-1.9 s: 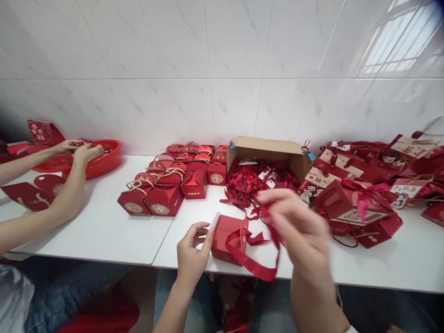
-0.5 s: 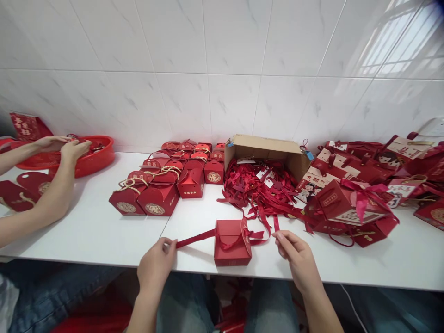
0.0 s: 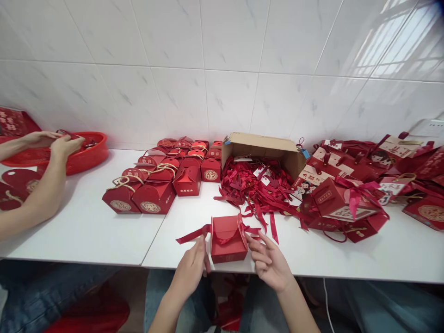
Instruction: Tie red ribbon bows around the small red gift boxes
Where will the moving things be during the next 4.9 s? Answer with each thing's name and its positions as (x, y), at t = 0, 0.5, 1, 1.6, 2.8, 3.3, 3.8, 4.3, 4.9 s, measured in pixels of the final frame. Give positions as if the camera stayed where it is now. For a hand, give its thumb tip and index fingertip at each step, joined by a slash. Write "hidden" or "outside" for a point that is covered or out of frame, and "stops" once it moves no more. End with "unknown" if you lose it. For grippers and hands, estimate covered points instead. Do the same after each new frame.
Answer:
red satin ribbon: (225, 238) (227, 234) (225, 230) (226, 228) (226, 234) (224, 224) (224, 224) (221, 195) (218, 206)
left hand: (207, 242)/(211, 262) (185, 224)/(189, 220) (178, 233)/(181, 226) (179, 239)/(181, 234) (183, 197)/(186, 190) (209, 180)/(216, 170) (212, 182)/(222, 174) (229, 198)/(215, 177) (208, 190)/(215, 177)
right hand: (259, 234)/(252, 236) (268, 221)/(270, 219) (268, 229)/(270, 226) (268, 225)/(268, 226) (272, 189)/(268, 184) (248, 177)/(245, 176) (250, 175)/(246, 176) (226, 200)/(214, 189) (233, 208)/(215, 203)

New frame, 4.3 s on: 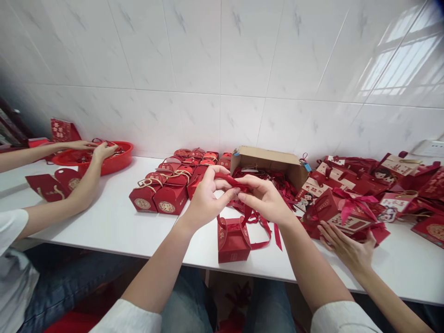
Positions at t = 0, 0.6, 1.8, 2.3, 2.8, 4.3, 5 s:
red satin ribbon: (234, 190) (230, 200) (231, 230) (233, 232) (238, 228) (233, 222) (230, 224)
left hand: (240, 192)/(229, 176) (223, 187)/(228, 178) (227, 232)/(219, 220) (227, 234)/(213, 239) (234, 233)/(230, 221) (231, 207)/(229, 207) (226, 230)/(227, 231)
right hand: (237, 192)/(229, 184) (242, 201)/(228, 197) (246, 225)/(249, 232) (246, 228)/(258, 239) (252, 230)/(246, 226) (233, 225)/(234, 238) (234, 229)/(228, 223)

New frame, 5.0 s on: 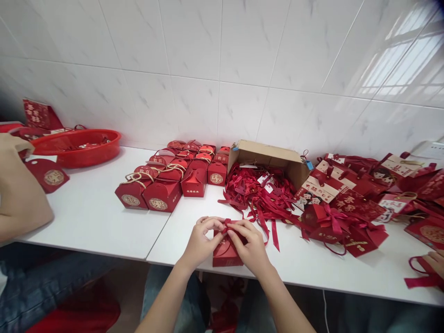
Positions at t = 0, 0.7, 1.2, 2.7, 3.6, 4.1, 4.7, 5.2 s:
red satin ribbon: (228, 227) (232, 230) (234, 237) (232, 247) (231, 243) (234, 237) stops
left hand: (222, 232)/(224, 233) (226, 230)/(229, 224) (225, 238)/(229, 236) (226, 232)/(225, 240) (225, 226)/(223, 237) (234, 230)/(232, 232) (234, 233)/(230, 233) (233, 234)/(229, 235)
right hand: (232, 232)/(225, 225) (231, 236)/(227, 241) (243, 232)/(236, 229) (245, 239)/(224, 242) (244, 240)/(225, 241) (244, 226)/(240, 219) (253, 219)/(252, 222) (245, 227)/(251, 236)

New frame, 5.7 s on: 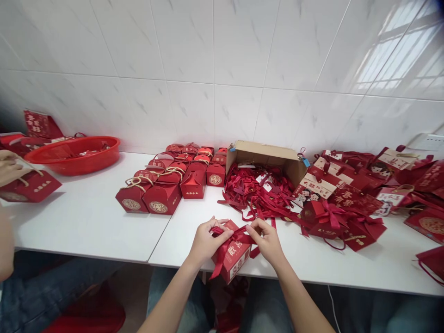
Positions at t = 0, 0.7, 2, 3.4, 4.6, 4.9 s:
small red gift box with double-happiness label: (231, 253) (263, 229) (373, 212) stops
red satin ribbon: (235, 236) (268, 227) (368, 193) stops
small red gift box with gold rope handles: (31, 187) (31, 187) (144, 221) (240, 227) (238, 227) (237, 230)
red satin ribbon: hidden hidden (263, 239) (259, 222) (250, 209) (288, 197)
left hand: (232, 232)/(228, 234) (206, 226)/(206, 225) (162, 224)/(120, 220) (234, 226)/(241, 213) (234, 213)/(236, 205) (225, 219)/(226, 216)
right hand: (249, 226)/(253, 234) (263, 249)/(298, 226) unknown

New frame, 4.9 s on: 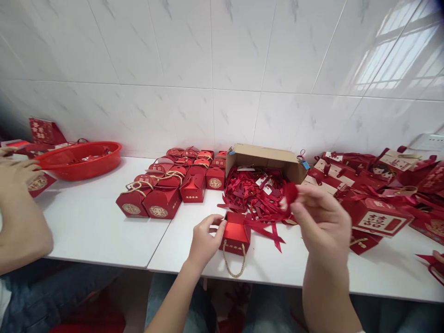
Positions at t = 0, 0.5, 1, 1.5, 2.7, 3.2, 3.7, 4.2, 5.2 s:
red satin ribbon: (286, 202) (253, 249) (251, 249) (226, 222) (235, 226) (235, 224) (235, 221) (236, 219) (238, 210)
left hand: (224, 223)/(225, 221) (219, 224)/(212, 216) (217, 222)/(211, 217) (202, 230)/(199, 239) (220, 225)/(214, 234) (214, 248)/(219, 241) (194, 221)/(193, 212) (185, 205)/(185, 199) (233, 174)/(241, 176)
right hand: (286, 203)/(283, 194) (232, 218)/(232, 224) (228, 218)/(228, 224) (248, 219)/(244, 209) (256, 225)/(256, 227) (262, 237)/(254, 236) (275, 227)/(277, 220) (290, 209)/(289, 208) (264, 173)/(260, 185)

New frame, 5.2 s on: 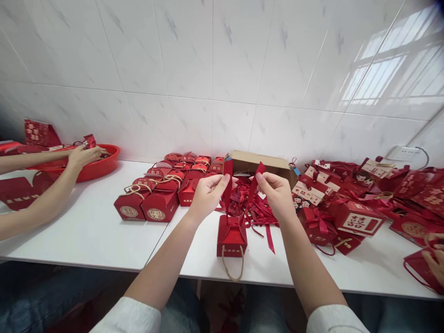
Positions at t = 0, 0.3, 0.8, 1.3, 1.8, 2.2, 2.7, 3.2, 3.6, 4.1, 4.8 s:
red satin ribbon: (234, 209) (234, 209) (234, 209) (236, 187) (234, 199) (236, 196) (236, 227) (236, 226) (235, 227) (239, 226) (234, 222)
left hand: (231, 176)/(238, 178) (231, 176)/(237, 180) (232, 176)/(237, 179) (242, 183)/(242, 191) (234, 191)/(231, 198) (238, 198)/(241, 199) (180, 237)/(178, 236) (230, 228)/(228, 216) (230, 230)/(216, 232) (230, 231)/(226, 220) (227, 215)/(224, 220)
right hand: (258, 175)/(254, 187) (255, 171)/(253, 182) (255, 171)/(252, 181) (244, 180)/(238, 180) (248, 194)/(236, 198) (252, 192)/(242, 188) (289, 234)/(293, 230) (245, 223)/(249, 226) (245, 226)/(257, 236) (257, 225)/(253, 223) (240, 222)/(237, 223)

